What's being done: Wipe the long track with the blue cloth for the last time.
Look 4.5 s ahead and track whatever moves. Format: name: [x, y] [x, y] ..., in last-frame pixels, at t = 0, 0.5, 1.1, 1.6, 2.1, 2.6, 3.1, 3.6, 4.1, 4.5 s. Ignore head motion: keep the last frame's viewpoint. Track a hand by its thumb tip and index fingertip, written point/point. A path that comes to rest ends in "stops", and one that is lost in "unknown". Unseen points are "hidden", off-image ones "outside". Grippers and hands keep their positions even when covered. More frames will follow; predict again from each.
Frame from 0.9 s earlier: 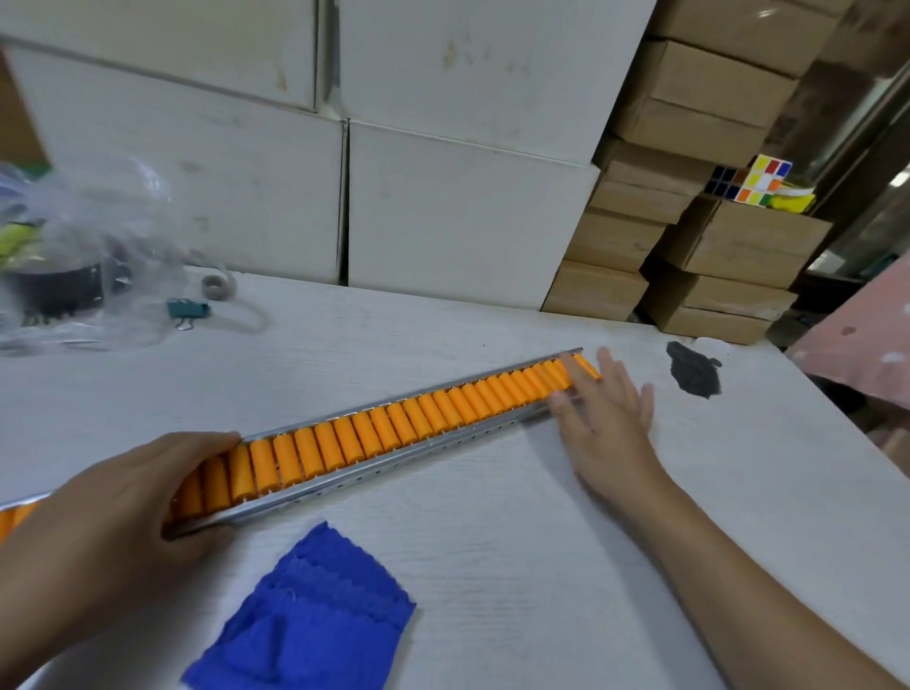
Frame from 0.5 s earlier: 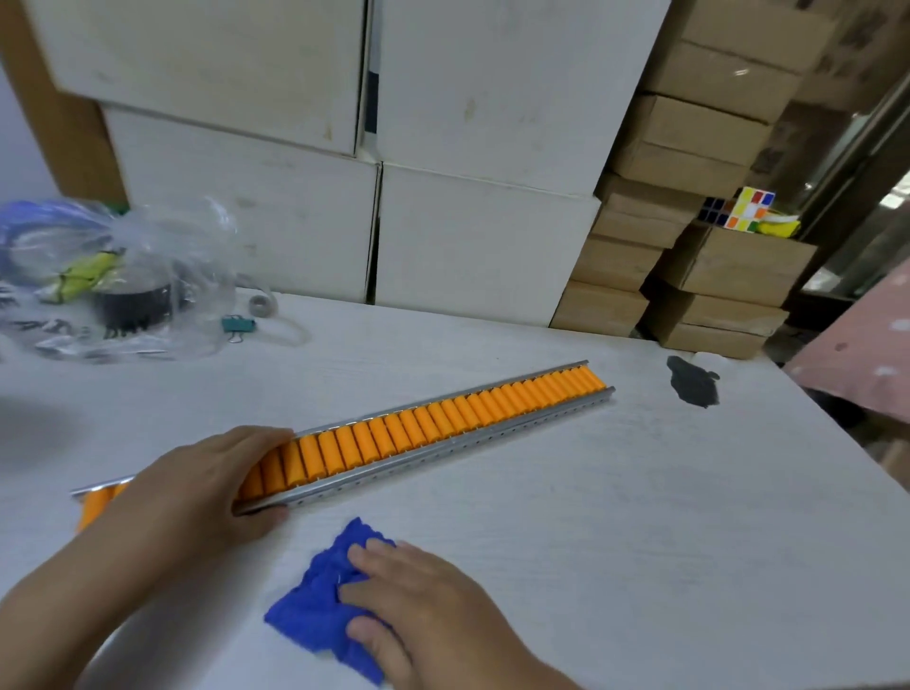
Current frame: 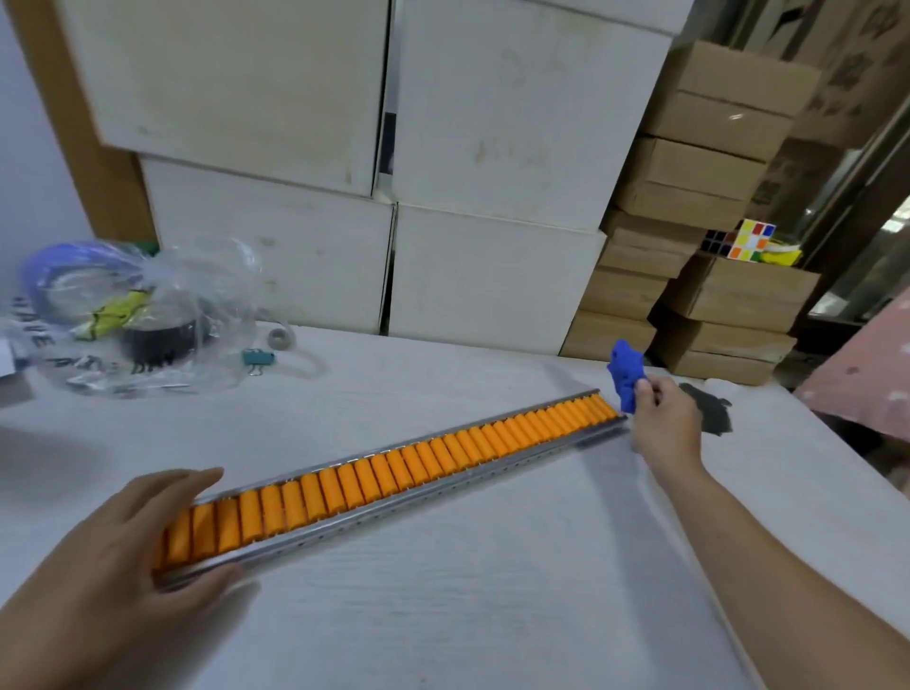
blue cloth: [627, 374] [592, 395] [622, 398] [642, 418] [709, 401] [586, 408] [658, 385] [528, 434] [258, 505] [294, 478]
long metal track with orange rollers: [427, 462] [402, 470] [388, 479] [382, 482] [395, 481] [407, 479] [392, 485] [390, 488] [359, 504] [391, 492]
left hand: [239, 584]/[227, 474] [160, 651]/[146, 526] [145, 623]/[121, 509] [142, 619]/[120, 510] unknown
right hand: [646, 381]/[633, 386] [591, 399]/[595, 399] [634, 408]/[630, 426] [631, 433]/[642, 433] [730, 410]/[746, 406] [585, 426]/[584, 420] [673, 405]/[668, 394] [522, 466]/[518, 455] [229, 570]/[248, 491] [323, 472]/[292, 476]

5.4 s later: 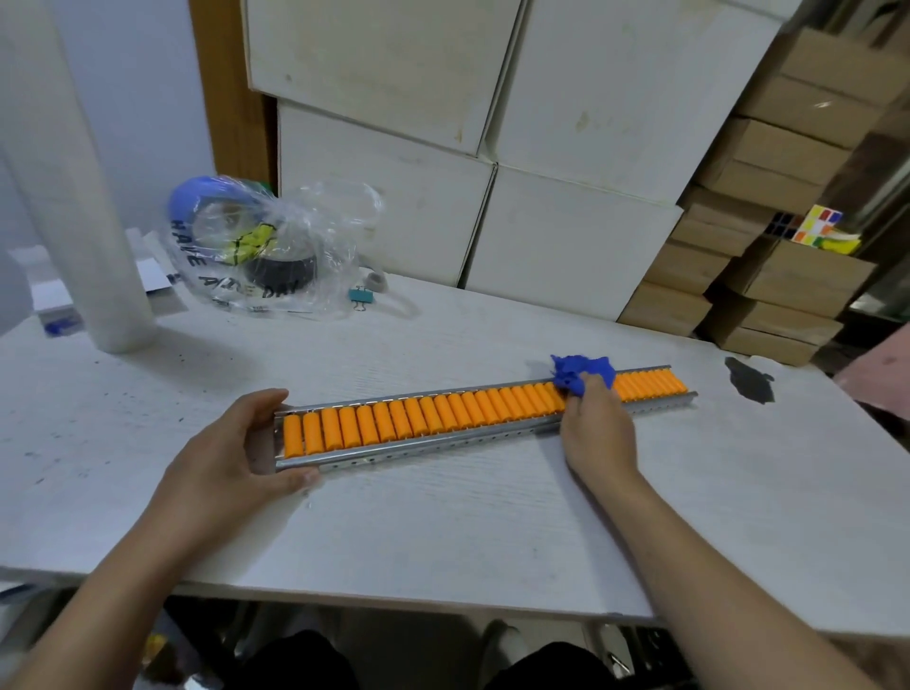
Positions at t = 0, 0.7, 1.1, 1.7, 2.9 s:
blue cloth: [583, 374] [313, 382] [437, 501] [445, 486] [460, 489]
long metal track with orange rollers: [491, 408] [500, 409] [500, 408] [513, 386] [496, 381]
left hand: [320, 482]/[299, 397] [317, 480]/[239, 359] [319, 472]/[283, 382] [338, 437]/[298, 371] [338, 444]/[307, 367]
right hand: [579, 396]/[575, 400] [340, 373]/[301, 372] [432, 571]/[416, 491] [420, 546]/[440, 463] [710, 368]/[706, 381]

